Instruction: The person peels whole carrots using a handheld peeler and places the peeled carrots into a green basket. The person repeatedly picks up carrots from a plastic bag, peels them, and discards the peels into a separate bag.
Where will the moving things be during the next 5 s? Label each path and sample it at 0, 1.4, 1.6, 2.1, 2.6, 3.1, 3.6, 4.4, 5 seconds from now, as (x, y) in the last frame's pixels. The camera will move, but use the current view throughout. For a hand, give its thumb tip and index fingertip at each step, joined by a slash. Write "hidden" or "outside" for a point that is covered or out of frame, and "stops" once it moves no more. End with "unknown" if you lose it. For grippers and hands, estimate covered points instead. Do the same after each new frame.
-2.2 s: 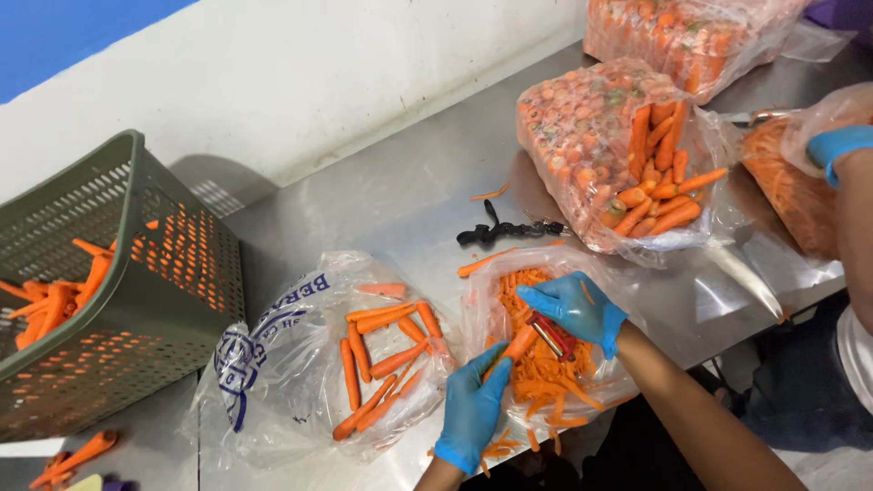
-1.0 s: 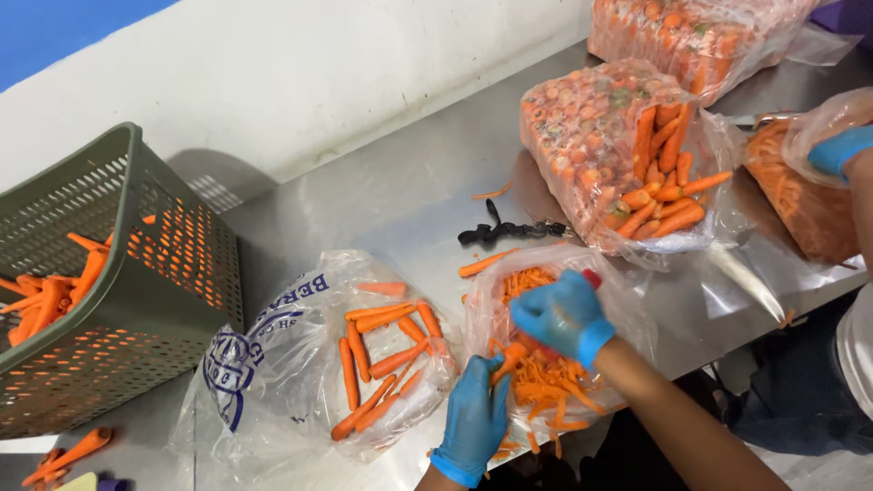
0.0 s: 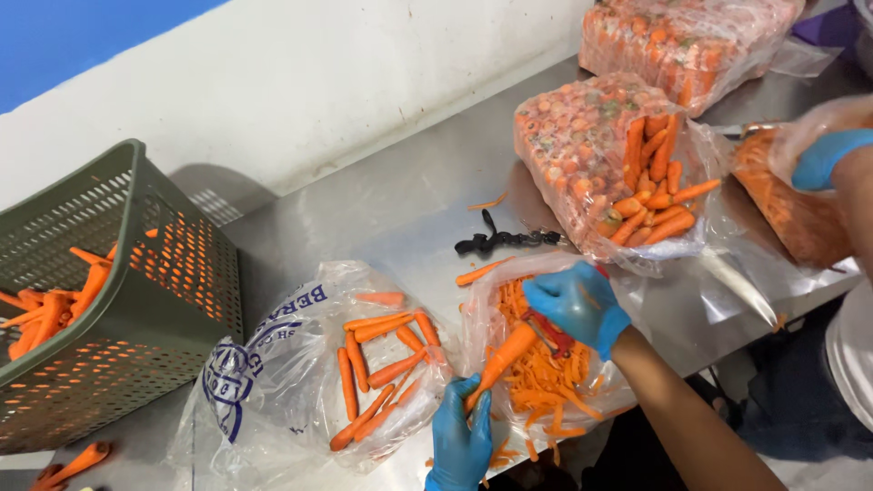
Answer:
red handheld peeler: (557, 325) (550, 346) (582, 311) (567, 314) (576, 310) (579, 306) (551, 348) (549, 324) (568, 314)
thick tapered carrot: (502, 360) (500, 380) (517, 365) (515, 369) (514, 368) (520, 367) (506, 374) (506, 377) (512, 368)
left hand: (486, 395)/(477, 382) (502, 378)/(499, 375) (501, 388)/(494, 382) (508, 388)/(494, 375) (508, 390)/(493, 374) (505, 401)/(493, 385) (501, 381)/(495, 367) (510, 384)/(495, 372) (511, 388)/(495, 368)
right hand: (534, 293)/(550, 302) (506, 329)/(527, 343) (532, 301)/(544, 312) (525, 308)/(538, 318) (532, 303)/(543, 313) (537, 299)/(548, 307) (510, 317)/(536, 337) (517, 320)/(534, 326) (529, 309)/(541, 319)

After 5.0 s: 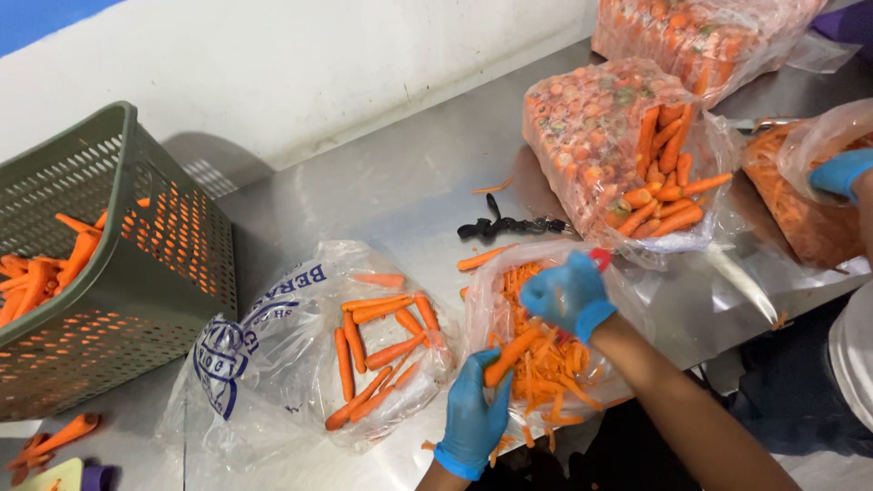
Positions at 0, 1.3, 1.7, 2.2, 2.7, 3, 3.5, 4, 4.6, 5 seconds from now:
red handheld peeler: (567, 303) (611, 280) (596, 286) (580, 293) (567, 308) (572, 321) (551, 329) (554, 311) (565, 303) (555, 317)
thick tapered carrot: (510, 355) (459, 347) (143, 292) hidden hidden hidden hidden hidden hidden hidden
slender carrot: (353, 341) (353, 341) (353, 341) (363, 326) (357, 327) (415, 332) (499, 363) (498, 346) (515, 348) (509, 353)
left hand: (508, 375)/(493, 354) (453, 369)/(446, 369) (126, 335)/(154, 332) (385, 334)/(367, 323) (365, 341)/(353, 320) (396, 361)/(401, 360) (504, 367)/(498, 359) (495, 360)/(486, 348) (506, 373)/(502, 354) (499, 372)/(498, 358)
right hand: (528, 296)/(540, 307) (582, 251)/(585, 249) (576, 256)/(582, 246) (586, 301)/(590, 287) (574, 315)/(576, 303) (582, 315)/(585, 302) (518, 308)/(539, 331) (516, 302)/(535, 315) (531, 301)/(545, 310) (524, 311)/(545, 319)

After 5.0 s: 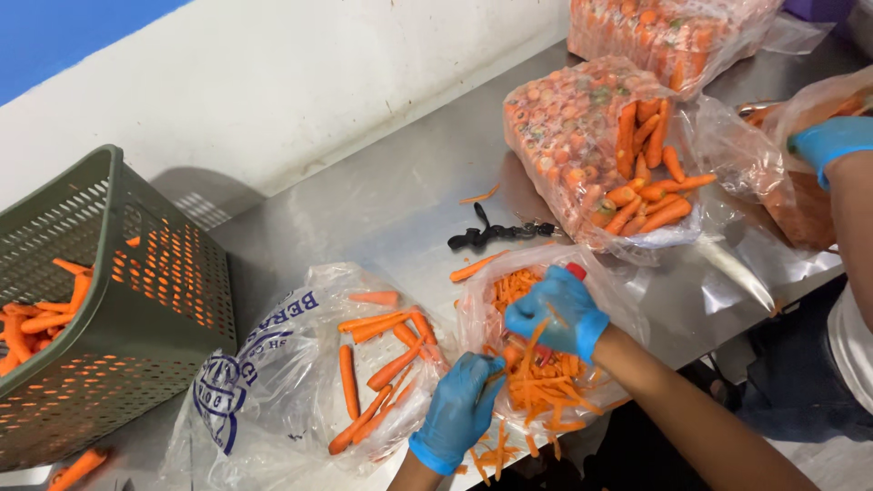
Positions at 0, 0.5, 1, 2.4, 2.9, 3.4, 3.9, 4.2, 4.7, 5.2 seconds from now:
red handheld peeler: (554, 321) (537, 334) (552, 323) (573, 310) (559, 322) (554, 330) (551, 332) (539, 337) (559, 363) (586, 318)
slender carrot: (507, 361) (503, 359) (496, 355) (511, 352) (510, 358) (511, 367) (505, 347) (487, 348) (508, 365) (515, 360)
left hand: (500, 381)/(498, 367) (503, 372)/(494, 355) (496, 360)/(492, 360) (507, 372)/(493, 363) (508, 373)/(502, 365) (506, 391)/(508, 375) (499, 367)/(485, 357) (504, 354)/(495, 338) (496, 368)/(495, 366) (488, 369)/(491, 372)
right hand: (522, 317)/(543, 323) (514, 303)/(549, 325) (507, 307)/(533, 325) (534, 301)/(551, 315) (525, 315)/(543, 325) (520, 317)/(542, 327) (530, 290)/(522, 311) (517, 302)/(512, 321) (526, 322)/(552, 337) (541, 301)/(555, 316)

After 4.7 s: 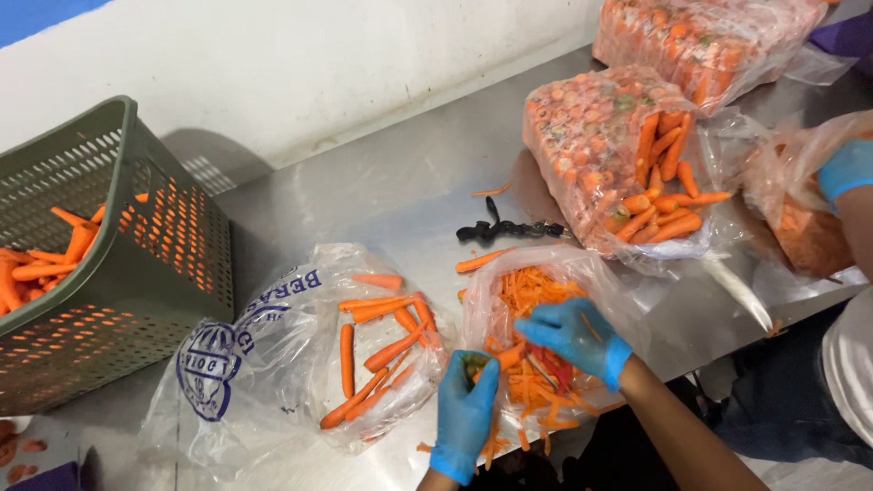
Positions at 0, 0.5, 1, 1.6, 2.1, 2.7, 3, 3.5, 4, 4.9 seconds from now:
red handheld peeler: (555, 363) (585, 322) (570, 319) (597, 304) (573, 320) (568, 331) (586, 306) (596, 302) (597, 300) (595, 283)
left hand: (492, 361)/(491, 360) (483, 362)/(485, 366) (499, 370)/(489, 364) (499, 379)/(488, 370) (500, 386)/(495, 375) (509, 374)/(496, 365) (496, 379)/(485, 371) (501, 388)/(488, 376) (503, 394)/(501, 378) (490, 396)/(498, 381)
right hand: (527, 319)/(550, 337) (543, 300)/(554, 317) (532, 310)/(542, 321) (556, 288)/(566, 302) (552, 288)/(568, 315) (526, 310)/(548, 327) (543, 288)/(556, 300) (551, 284)/(563, 298) (552, 287)/(567, 298) (554, 278)/(566, 289)

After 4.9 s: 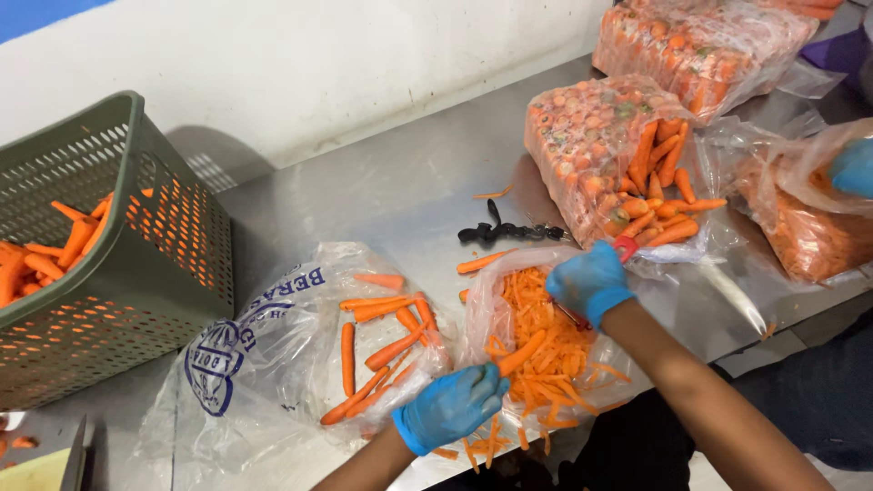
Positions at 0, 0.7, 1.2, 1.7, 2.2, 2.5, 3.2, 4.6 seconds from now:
red handheld peeler: (593, 286) (588, 318) (607, 341) (622, 336) (642, 368) (629, 315) (632, 357) (541, 344)
slender carrot: (518, 356) (36, 227) hidden hidden hidden hidden hidden hidden
tapered carrot with greenish top: (391, 351) (391, 351) (391, 351) (394, 335) (472, 342) (416, 272) (465, 355) (491, 363)
clear plastic bag of carrot peels: (552, 333) (552, 333) (552, 333) (552, 333) (551, 336) (529, 297) (534, 329) (534, 329)
left hand: (489, 396)/(498, 381) (136, 244)/(93, 234) (439, 420)/(426, 399) (399, 350)/(389, 351) (479, 360)/(457, 350) (439, 283)/(438, 292) (463, 354)/(460, 311) (483, 376)/(474, 366)
right hand: (553, 281)/(565, 293) (580, 294)/(593, 295) (583, 340)/(596, 342) (620, 335)/(619, 341) (649, 350)/(649, 350) (642, 303)/(623, 309) (635, 336)/(643, 336) (508, 315)/(519, 340)

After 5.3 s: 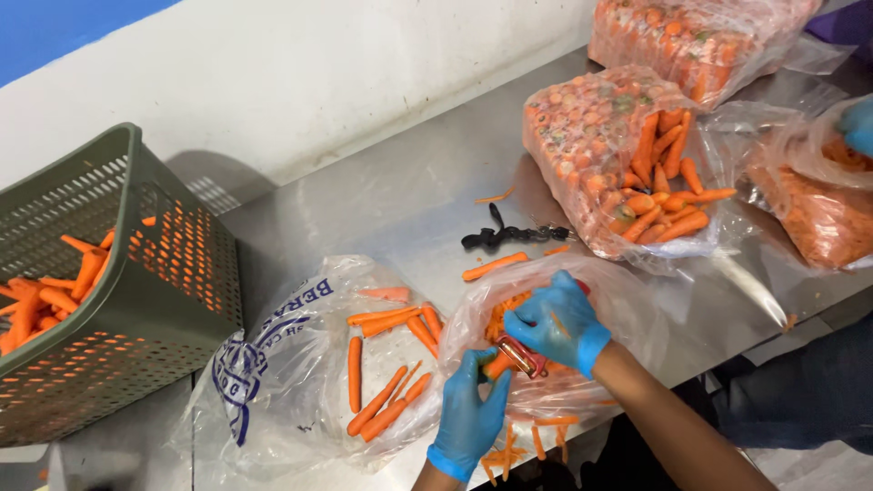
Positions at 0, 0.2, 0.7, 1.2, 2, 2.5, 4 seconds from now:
red handheld peeler: (537, 341) (594, 302) (589, 307) (542, 343) (545, 337) (543, 339) (580, 284)
tapered carrot with greenish top: (502, 363) (515, 358) (524, 355) (511, 357) (503, 356) (506, 361) (500, 339)
left hand: (509, 375)/(494, 356) (497, 388)/(485, 365) (505, 385)/(501, 368) (505, 365)/(502, 355) (502, 367)/(492, 350) (509, 375)/(494, 354) (484, 377)/(477, 359)
right hand: (519, 322)/(544, 336) (564, 293)/(560, 305) (558, 304)/(563, 313) (522, 317)/(529, 328) (524, 310)/(528, 315) (530, 320)/(546, 327) (563, 260)/(575, 276)

